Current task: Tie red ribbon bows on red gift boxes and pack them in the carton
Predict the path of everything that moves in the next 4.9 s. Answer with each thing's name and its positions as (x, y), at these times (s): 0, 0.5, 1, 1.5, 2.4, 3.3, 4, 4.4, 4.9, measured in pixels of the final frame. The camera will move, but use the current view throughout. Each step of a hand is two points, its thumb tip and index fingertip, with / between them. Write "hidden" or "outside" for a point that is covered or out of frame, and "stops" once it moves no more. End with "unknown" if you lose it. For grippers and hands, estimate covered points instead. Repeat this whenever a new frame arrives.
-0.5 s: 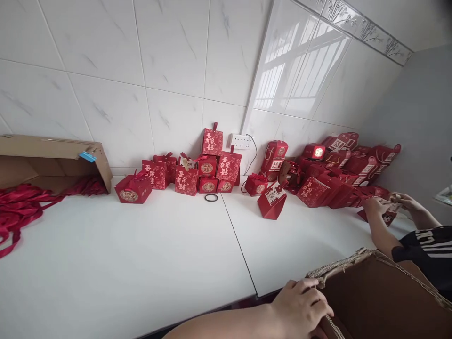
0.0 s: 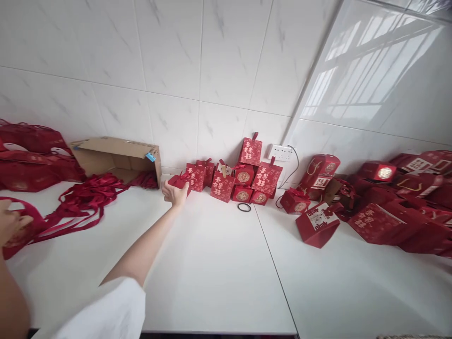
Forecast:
red gift box with red ribbon: (179, 185) (208, 218) (206, 248) (212, 249) (194, 254) (206, 254) (207, 252) (208, 257) (209, 258)
left hand: (191, 185)/(172, 179) (205, 224)/(192, 203) (194, 274)/(195, 285) (208, 231)/(206, 235) (196, 185)/(196, 195) (207, 237)/(209, 243) (201, 238)/(207, 241) (202, 241)/(206, 244) (205, 239)/(207, 245)

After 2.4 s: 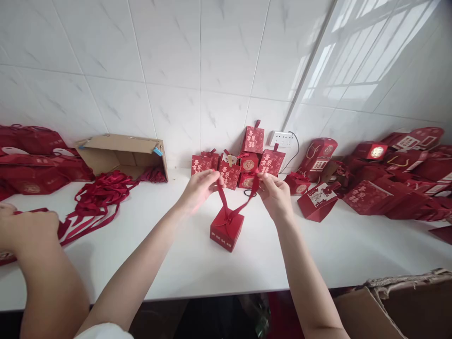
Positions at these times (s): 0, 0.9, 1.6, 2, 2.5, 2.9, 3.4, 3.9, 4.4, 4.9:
left hand: (219, 174)/(219, 182) (225, 220)/(227, 224) (219, 220)/(225, 222) (220, 223)/(224, 225) (223, 221)/(225, 226) (227, 226)/(227, 226) (205, 202)/(206, 207) (184, 189)/(189, 198) (190, 193)/(193, 202) (199, 205)/(197, 202)
right hand: (265, 174)/(258, 178) (235, 221)/(231, 225) (231, 222)/(230, 223) (233, 224)/(231, 227) (233, 227)/(232, 229) (235, 223)/(234, 227) (235, 227)/(233, 230) (232, 224)/(234, 227) (249, 217)/(253, 230) (237, 223)/(242, 230)

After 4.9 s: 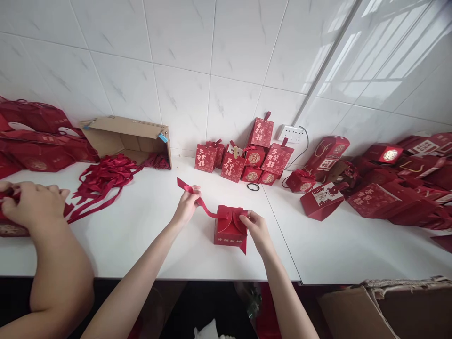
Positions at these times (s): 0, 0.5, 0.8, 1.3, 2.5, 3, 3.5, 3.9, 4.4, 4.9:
left hand: (201, 194)/(199, 190) (198, 190)/(199, 190) (198, 197)/(197, 201) (211, 180)/(211, 184) (240, 177)/(240, 170) (250, 173)/(246, 180) (247, 175)/(245, 182) (249, 186)/(255, 190) (245, 181)/(249, 182) (191, 194)/(190, 199)
right hand: (239, 214)/(242, 221) (261, 201)/(259, 199) (264, 202)/(265, 195) (273, 198)/(278, 196) (256, 181)/(254, 184) (254, 173)/(253, 178) (244, 194)/(246, 195) (247, 193)/(248, 186) (253, 180)/(253, 179) (283, 205)/(295, 200)

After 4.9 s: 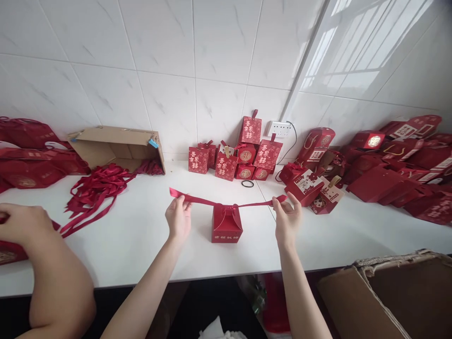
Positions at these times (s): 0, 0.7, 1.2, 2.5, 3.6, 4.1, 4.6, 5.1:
red gift box with red ribbon: (227, 224) (227, 224) (227, 223) (223, 233) stops
left hand: (185, 196)/(185, 201) (219, 217)/(211, 225) (214, 217)/(203, 222) (221, 214)/(225, 223) (223, 218)/(223, 229) (222, 217)/(224, 231) (222, 220)/(230, 227) (222, 218)/(230, 227)
right hand: (275, 198)/(286, 193) (240, 213)/(242, 223) (243, 218)/(249, 223) (225, 220)/(221, 221) (228, 219)/(229, 222) (232, 221)/(231, 222) (229, 223)/(227, 224) (235, 224)/(228, 226)

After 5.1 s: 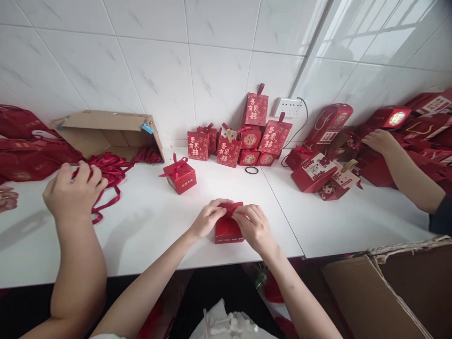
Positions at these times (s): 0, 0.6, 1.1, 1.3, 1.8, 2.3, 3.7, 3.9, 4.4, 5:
left hand: (225, 209)/(233, 217) (220, 209)/(222, 219) (221, 222)/(220, 226) (221, 225)/(217, 231) (223, 224)/(219, 229) (219, 218)/(212, 230) (226, 220)/(230, 220) (227, 220)/(229, 220) (228, 221)/(229, 221) (229, 217)/(229, 222)
right hand: (239, 215)/(232, 218) (249, 217)/(241, 218) (247, 225)/(247, 228) (246, 219)/(251, 235) (236, 221)/(245, 229) (245, 218)/(249, 227) (216, 207)/(205, 209) (215, 208)/(207, 209) (211, 197)/(208, 200) (244, 208)/(248, 219)

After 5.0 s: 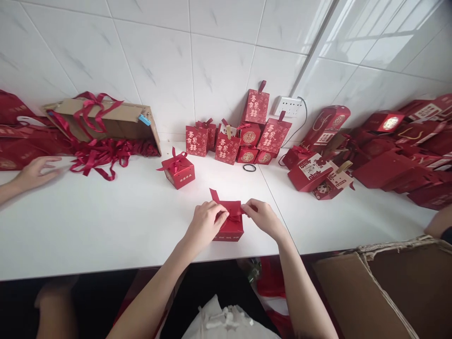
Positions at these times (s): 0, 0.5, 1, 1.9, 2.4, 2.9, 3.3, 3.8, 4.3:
left hand: (226, 213)/(226, 218) (225, 213)/(231, 211) (217, 211)/(212, 209) (216, 213)/(204, 224) (215, 210)/(204, 218) (226, 210)/(227, 212) stops
right hand: (242, 205)/(245, 216) (237, 193)/(241, 198) (236, 211)/(241, 222) (243, 212)/(244, 222) (246, 212)/(245, 223) (243, 199)/(241, 203) (243, 196)/(245, 205) (233, 195)/(237, 199) (227, 194)/(231, 196)

